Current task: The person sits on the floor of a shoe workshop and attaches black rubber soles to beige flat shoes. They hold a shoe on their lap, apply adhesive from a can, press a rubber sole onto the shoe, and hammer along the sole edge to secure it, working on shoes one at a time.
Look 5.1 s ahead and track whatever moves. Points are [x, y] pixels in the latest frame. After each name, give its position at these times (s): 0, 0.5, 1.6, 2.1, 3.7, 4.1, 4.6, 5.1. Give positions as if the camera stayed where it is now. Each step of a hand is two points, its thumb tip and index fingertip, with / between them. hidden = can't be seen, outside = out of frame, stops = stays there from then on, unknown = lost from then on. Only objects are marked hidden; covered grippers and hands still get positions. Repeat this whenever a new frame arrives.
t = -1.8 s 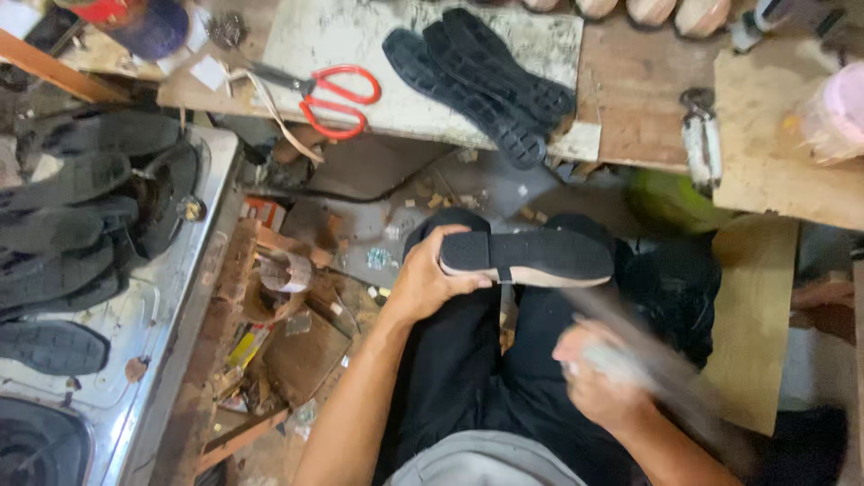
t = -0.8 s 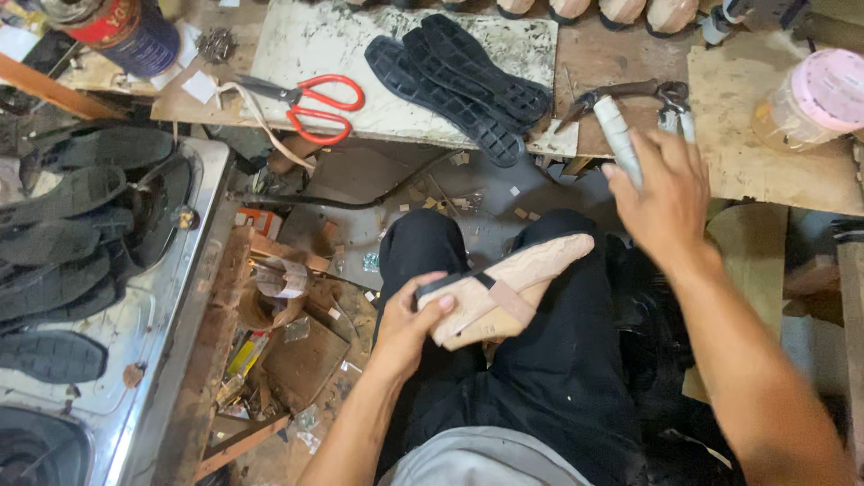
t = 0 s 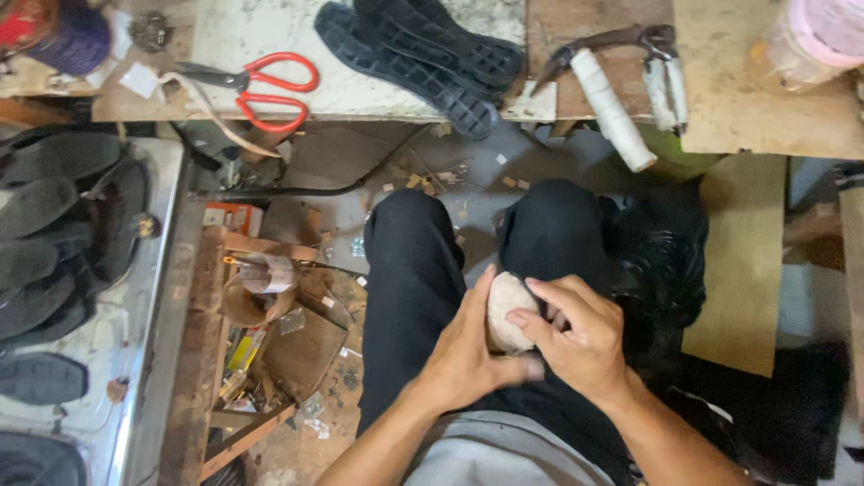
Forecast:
beige flat shoe: [510, 313] [466, 327] [488, 350] [449, 296] hidden outside outside hidden
beige flat shoe: hidden hidden hidden hidden outside outside outside [481, 336]
left hand: [529, 367]/[492, 269] [471, 320]/[445, 248] [477, 322]/[468, 275] [383, 227]/[398, 211] [430, 224]/[430, 213] [436, 222]/[435, 212] [439, 216]/[438, 203] [440, 324]/[475, 262]
right hand: [524, 312]/[537, 281] [498, 341]/[503, 309] [495, 402]/[507, 305] [500, 353]/[505, 301] unknown

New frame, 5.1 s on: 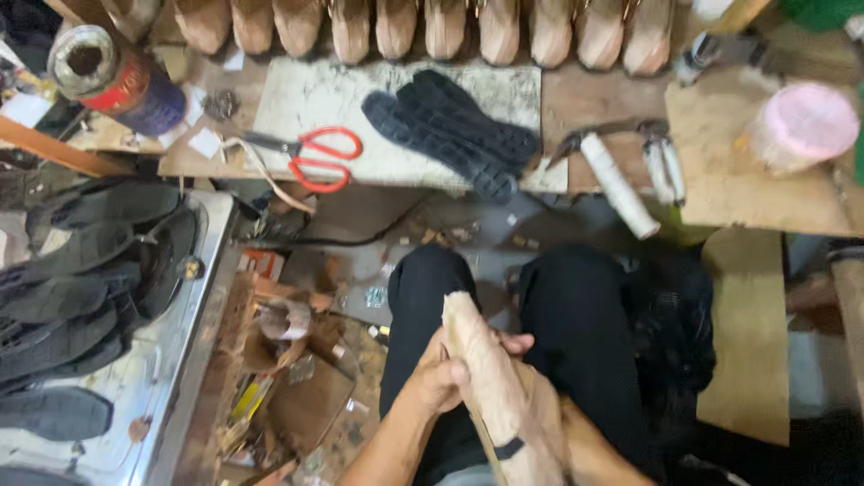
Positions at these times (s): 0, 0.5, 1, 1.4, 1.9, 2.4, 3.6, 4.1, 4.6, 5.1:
beige flat shoe: [497, 392] [493, 415] [502, 418] [500, 408] [501, 406] [500, 406] [506, 371] [514, 324] [508, 338] [477, 384]
black rubber sole: hidden hidden hidden hidden hidden hidden hidden hidden outside [583, 321]
left hand: [467, 375]/[497, 318] [509, 425]/[501, 371] [522, 432]/[516, 373] [521, 405]/[509, 361] [521, 406]/[509, 360] [490, 360]/[507, 352] [479, 319]/[494, 307] [487, 296]/[506, 285] [478, 302]/[497, 291] [465, 339]/[472, 314]
right hand: [520, 397]/[506, 378] [542, 365]/[499, 355] [534, 375]/[499, 365] [527, 352]/[506, 339] [527, 360]/[496, 348] [524, 353]/[509, 344] [459, 161]/[458, 136] unknown

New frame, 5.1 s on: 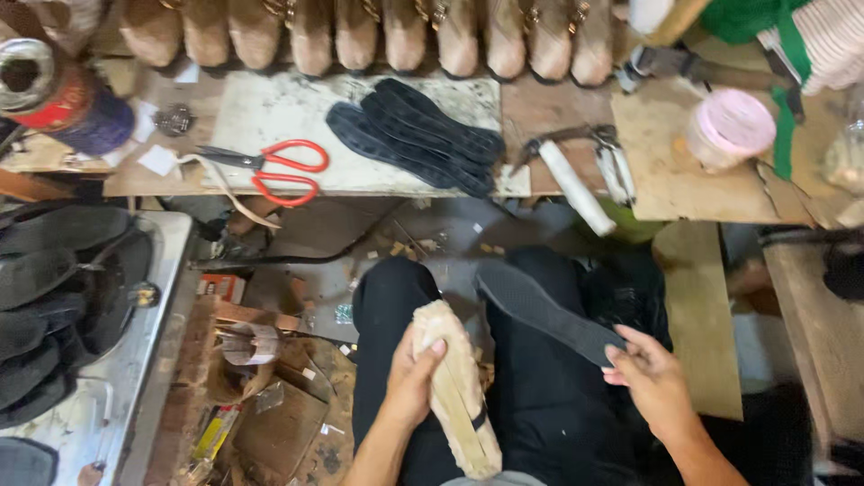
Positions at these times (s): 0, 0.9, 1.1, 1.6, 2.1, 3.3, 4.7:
beige flat shoe: [455, 387] [458, 372] [463, 353] [467, 358] [466, 390] [477, 450] [488, 328]
black rubber sole: [551, 316] [509, 423] [498, 420] [500, 420] [485, 442] outside [496, 391]
left hand: [442, 342]/[447, 317] [426, 353]/[455, 329] [435, 357]/[461, 332] [461, 381]/[463, 348] [449, 399]/[450, 372] [449, 466]/[434, 437] [480, 368]/[471, 343]
right hand: [610, 343]/[616, 322] [527, 426]/[516, 418] [512, 423]/[504, 418] [514, 426]/[507, 423] [495, 455]/[491, 450] outside [516, 374]/[518, 352]

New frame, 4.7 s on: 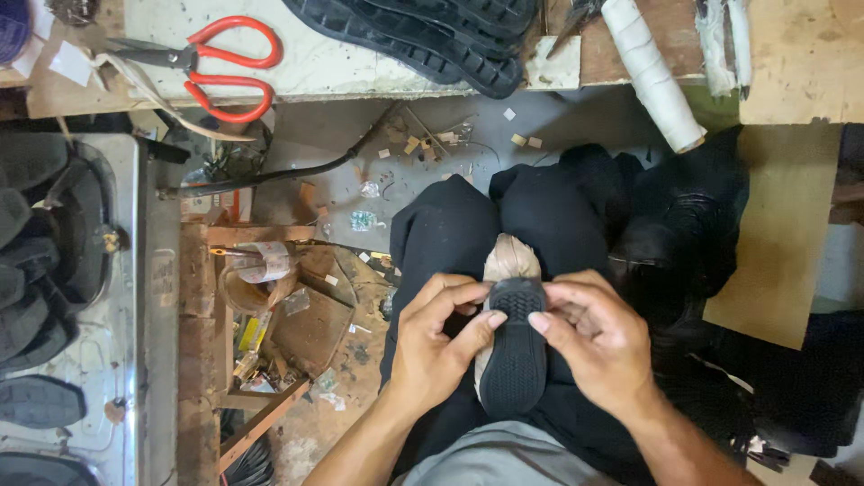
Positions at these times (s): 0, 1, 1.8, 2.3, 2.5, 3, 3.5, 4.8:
beige flat shoe: [510, 267] [514, 322] [471, 365] [463, 380] [464, 379] [467, 380] [468, 384] [504, 420]
black rubber sole: [514, 346] [518, 371] [466, 397] [449, 414] [451, 417] [454, 411] [465, 417] [509, 443]
left hand: [496, 321]/[486, 290] [520, 376]/[513, 297] [472, 400]/[463, 367] [454, 434]/[456, 388] [455, 428]/[455, 395] [462, 417]/[447, 389] [453, 420]/[438, 393] [489, 461]/[497, 399]
right hand: [542, 320]/[546, 295] [541, 371]/[548, 347] [491, 408]/[504, 385] [481, 416]/[503, 411] [478, 413]/[500, 410] [482, 412]/[506, 405] [503, 420]/[526, 410] [531, 441]/[544, 418]

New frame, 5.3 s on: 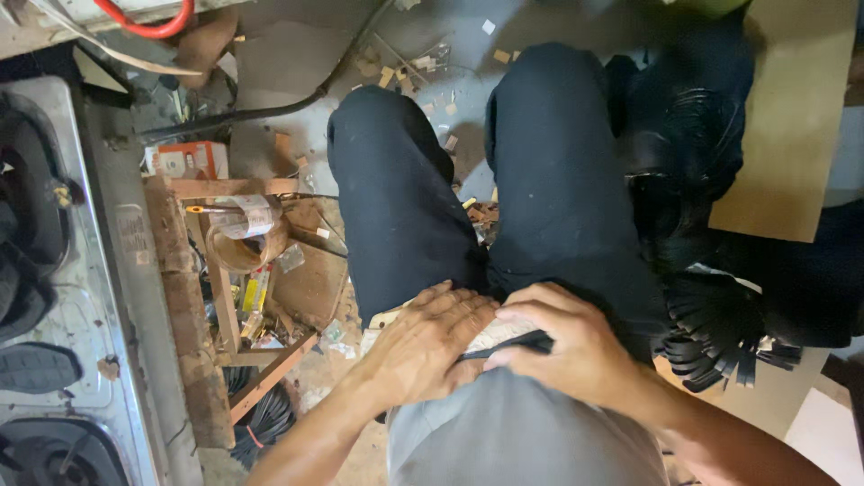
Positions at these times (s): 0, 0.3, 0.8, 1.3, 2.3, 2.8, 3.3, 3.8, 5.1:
hammer with white wrapped handle: outside outside outside outside [636, 319] [611, 256] [601, 233] [598, 201] [731, 437]
beige flat shoe: [489, 332] [483, 267] [483, 257] [481, 277] [505, 287] [509, 273] [505, 273] [502, 262] [526, 384]
black rubber sole: [506, 347] [486, 309] [458, 295] [438, 292] [547, 297] [542, 264] [543, 272] [533, 250] [565, 393]
left hand: [486, 367]/[493, 306] [466, 327]/[474, 261] [442, 216]/[367, 111] [381, 220]/[395, 150] [476, 173]/[473, 142] [505, 168]/[496, 150] [530, 201]/[488, 154] [543, 234]/[487, 156] [550, 425]/[572, 357]
right hand: [501, 354]/[510, 318] [536, 301]/[513, 247] [501, 307]/[529, 211] [514, 270]/[480, 212] [616, 265]/[598, 230] [580, 263]/[578, 249] [577, 236]/[568, 229] [584, 219]/[575, 217] [621, 448]/[603, 390]

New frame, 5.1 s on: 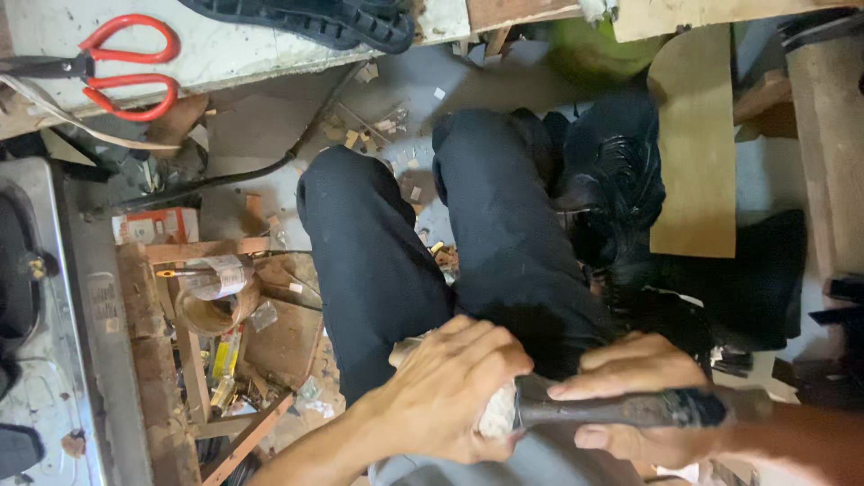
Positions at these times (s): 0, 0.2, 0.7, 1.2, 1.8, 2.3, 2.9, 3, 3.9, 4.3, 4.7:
hammer with white wrapped handle: [641, 410] [647, 463] [647, 429] [655, 397] [568, 367] [553, 307] [531, 265] [538, 259] [551, 284] [570, 278] [552, 244]
beige flat shoe: [486, 398] [486, 414] [468, 399] [470, 360] [440, 249] [450, 261] [455, 278] [454, 279] [466, 318] stops
black rubber sole: [520, 402] hidden hidden hidden [471, 234] [483, 247] [486, 257] [484, 262] [494, 306] [496, 298] [489, 294]
left hand: [512, 436]/[521, 367] [511, 450]/[525, 385] [510, 471]/[548, 386] [580, 478]/[593, 367] [426, 254]/[487, 266] [444, 274]/[488, 285] [440, 291]/[497, 303] [442, 290]/[499, 303] [463, 247]/[458, 234] [452, 239]/[458, 234] [454, 238]/[453, 232]
right hand: [573, 446]/[550, 394] [572, 459]/[552, 408] [586, 449]/[565, 403] [597, 361]/[586, 305] [536, 366]/[527, 326] [520, 314]/[521, 294] [506, 264]/[509, 258] [507, 264]/[508, 259] [513, 292]/[505, 285] [536, 282]/[518, 279] [507, 268]/[495, 260]

